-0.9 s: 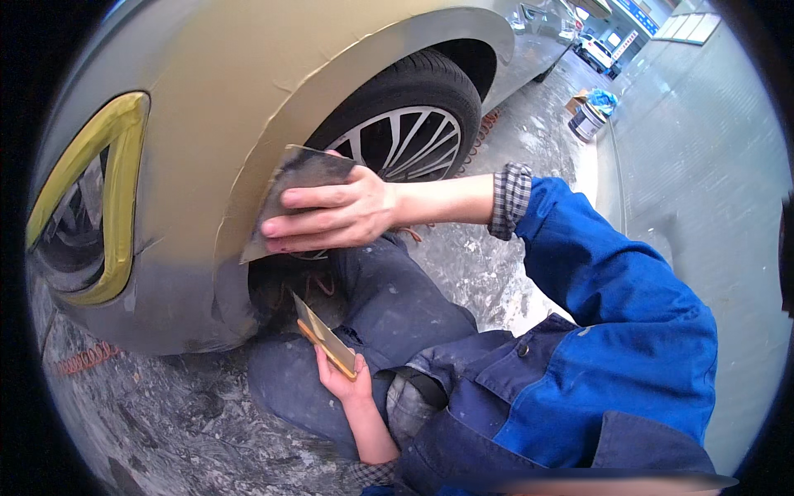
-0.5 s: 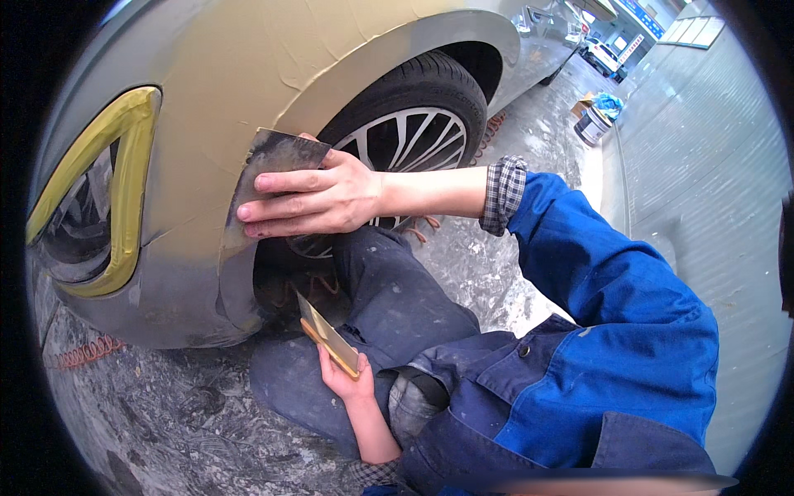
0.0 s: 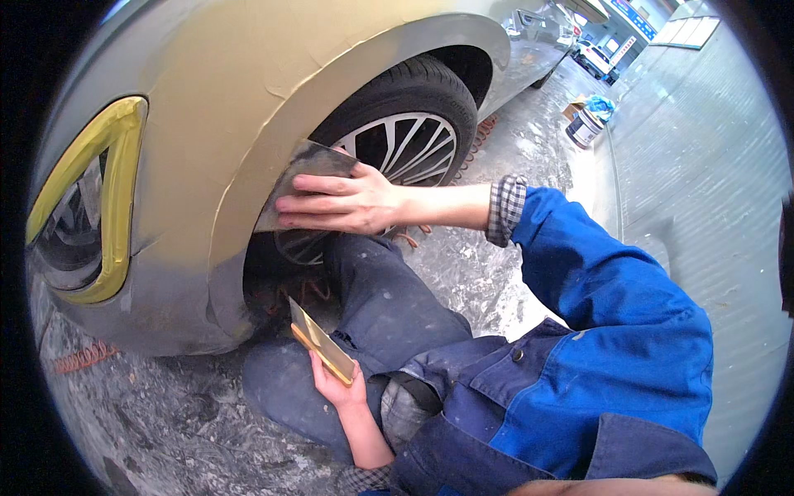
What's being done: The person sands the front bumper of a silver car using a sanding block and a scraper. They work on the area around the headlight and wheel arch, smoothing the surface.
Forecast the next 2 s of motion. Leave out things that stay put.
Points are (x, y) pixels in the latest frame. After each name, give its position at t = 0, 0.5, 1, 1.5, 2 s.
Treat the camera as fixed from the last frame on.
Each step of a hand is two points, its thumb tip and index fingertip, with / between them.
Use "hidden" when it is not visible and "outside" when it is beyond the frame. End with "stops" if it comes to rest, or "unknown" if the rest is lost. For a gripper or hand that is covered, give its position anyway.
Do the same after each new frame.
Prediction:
flat metal putty spreader: (304, 184) (374, 301) (361, 290) (326, 202) (261, 224)
orange-handled scraper: (321, 341) (323, 325) (308, 319) (276, 370) (293, 371)
left hand: (308, 353)/(313, 339) (308, 344)/(303, 314) (318, 347)/(289, 331) (275, 378)/(273, 359) (291, 364)/(301, 350)
right hand: (319, 217)/(289, 220) (402, 327)/(376, 330) (386, 326)/(360, 333) (334, 242)/(309, 248) (284, 267)/(248, 275)

